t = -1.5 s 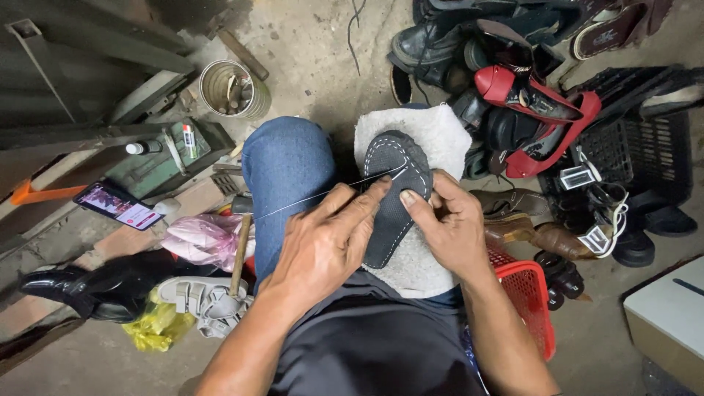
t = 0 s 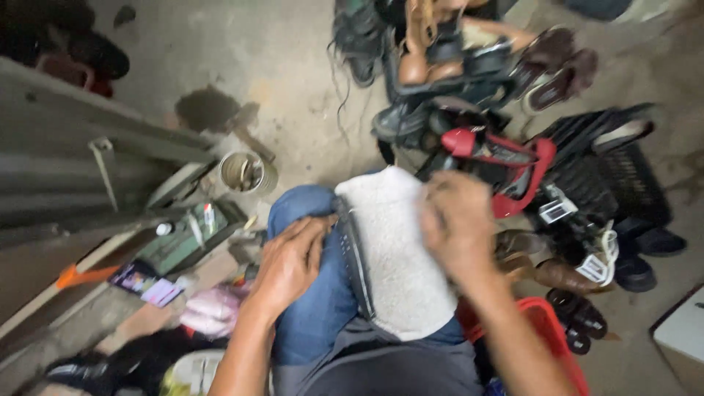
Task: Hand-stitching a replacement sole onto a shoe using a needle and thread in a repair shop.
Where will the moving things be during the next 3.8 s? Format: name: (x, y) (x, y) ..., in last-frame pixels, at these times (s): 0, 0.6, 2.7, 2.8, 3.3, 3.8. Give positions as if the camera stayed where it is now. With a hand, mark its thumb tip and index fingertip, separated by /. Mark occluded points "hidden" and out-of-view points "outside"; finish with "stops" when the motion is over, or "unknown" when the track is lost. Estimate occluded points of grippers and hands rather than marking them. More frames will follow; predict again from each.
white thread: hidden hidden (363, 224) (330, 244) (331, 235) (331, 228)
stitching awl needle: (328, 224) (324, 222) hidden hidden (314, 233) (322, 239)
left hand: (318, 236)/(337, 227) (323, 229)/(325, 226) (303, 240)/(295, 263) (301, 242)/(293, 256) (328, 227)/(328, 225) (325, 239)/(310, 263)
right hand: (418, 202)/(421, 193) (361, 246)/(360, 245) (416, 240)/(419, 246) (405, 243)/(421, 257) (352, 243)/(362, 224) (344, 239)/(369, 246)

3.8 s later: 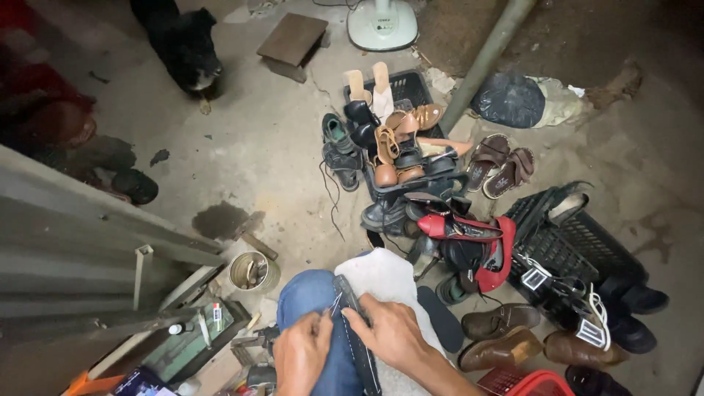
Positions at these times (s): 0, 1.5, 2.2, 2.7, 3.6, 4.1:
stitching awl needle: (328, 316) (329, 325) (332, 313) (326, 326) (332, 332) (322, 331)
left hand: (331, 315)/(319, 340) (332, 326)/(338, 332) (336, 316)/(330, 316) (329, 324)/(334, 321) (344, 327)/(345, 340) (335, 330)/(331, 333)
right hand: (347, 313)/(370, 318) (357, 321)/(381, 332) (359, 319)/(384, 334) (358, 319)/(381, 333) stops

